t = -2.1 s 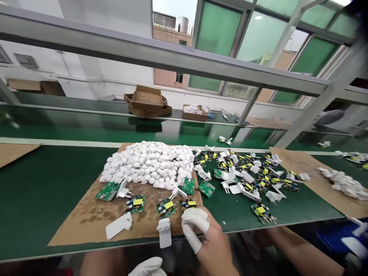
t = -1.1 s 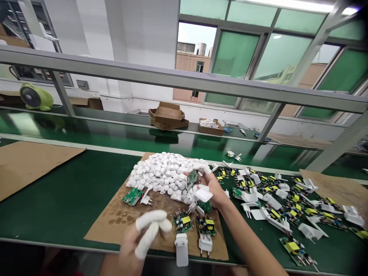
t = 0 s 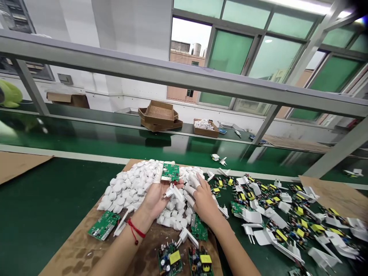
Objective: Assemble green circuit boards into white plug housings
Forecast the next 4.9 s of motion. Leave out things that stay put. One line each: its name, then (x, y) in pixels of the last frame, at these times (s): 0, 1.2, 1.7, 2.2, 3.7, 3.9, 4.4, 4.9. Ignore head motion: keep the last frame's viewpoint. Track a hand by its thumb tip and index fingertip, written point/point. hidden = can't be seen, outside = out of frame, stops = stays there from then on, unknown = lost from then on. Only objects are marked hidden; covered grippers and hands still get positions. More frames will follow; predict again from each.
green circuit board with wired white plug: (170, 173) (183, 192) (186, 208) (187, 205) (185, 214) (184, 211) (186, 203) (185, 206)
small soft white pad: hidden (189, 196) (191, 212) (189, 209) (190, 218) (189, 214) (189, 203) (189, 206)
left hand: (170, 170)/(178, 168) (189, 205)/(190, 181) (184, 237)/(196, 199) (184, 231)/(198, 193) (182, 247)/(199, 205) (184, 240)/(197, 198) (188, 221)/(191, 189) (186, 228)/(192, 193)
right hand: (195, 201)/(188, 200) (190, 197)/(186, 194) (195, 216)/(179, 189) (189, 215)/(180, 191) (189, 208)/(174, 189) (194, 199)/(179, 189) (185, 197)/(181, 190) (191, 202)/(176, 201)

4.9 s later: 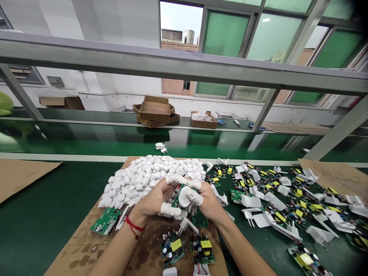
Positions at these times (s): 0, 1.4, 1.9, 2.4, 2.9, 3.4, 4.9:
green circuit board with wired white plug: (179, 198) (181, 190) (186, 202) (174, 180) (190, 182) (141, 154) (159, 163)
small soft white pad: (184, 198) (186, 189) hidden hidden hidden hidden hidden
left hand: (182, 218)/(188, 185) (189, 205)/(191, 178) (193, 230)/(197, 193) (183, 180)/(175, 165) (180, 190)/(190, 169) (153, 159)/(152, 155) (169, 170)/(167, 162)
right hand: (185, 193)/(172, 193) (181, 200)/(182, 203) (189, 205)/(185, 205) (183, 190)/(177, 181) (194, 178)/(199, 190) (179, 200)/(166, 187) (180, 190)/(174, 189)

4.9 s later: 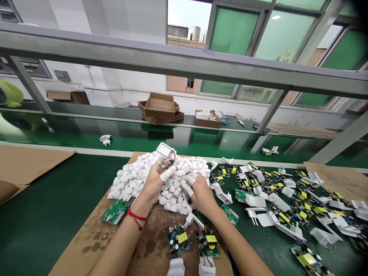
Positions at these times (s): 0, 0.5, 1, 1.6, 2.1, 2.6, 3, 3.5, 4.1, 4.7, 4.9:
green circuit board with wired white plug: (167, 158) (182, 182) (189, 194) (188, 201) (190, 201) (190, 203) (190, 204) (192, 199) (194, 193) (186, 173) (171, 163)
small soft white pad: hidden hidden (200, 186) (200, 194) (199, 196) (201, 200) (202, 202) (198, 197) (201, 188) hidden hidden
left hand: (178, 165)/(174, 157) (189, 191)/(190, 166) (194, 213)/(197, 166) (196, 223)/(202, 169) (195, 226)/(198, 164) (194, 232)/(197, 164) (194, 232)/(198, 165) (195, 226)/(196, 165) (200, 210)/(201, 167) (188, 183)/(184, 161) (176, 163)/(174, 159)
right hand: (185, 186)/(180, 184) (214, 166)/(205, 169) (201, 187)/(199, 188) (201, 193)/(198, 191) (202, 193)/(195, 199) (202, 208)/(197, 204) (206, 207)/(195, 204) (203, 190)/(189, 177) (203, 177)/(195, 179) (199, 173)/(196, 174) (201, 171)/(196, 171)

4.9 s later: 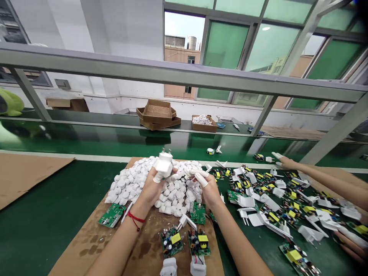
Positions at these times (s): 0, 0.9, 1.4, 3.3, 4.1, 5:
green circuit board with wired white plug: (164, 166) (140, 145) (95, 138) stops
green circuit board with wired white plug: (171, 242) (171, 242) (173, 257) hidden (179, 182) (183, 188)
left hand: (170, 166)/(169, 163) (142, 138)/(145, 139) (212, 241)/(208, 232) unknown
right hand: (194, 174)/(190, 174) (199, 171)/(193, 175) (204, 167)/(199, 173) (181, 190)/(176, 188) (189, 184)/(186, 183) (188, 186)/(181, 172)

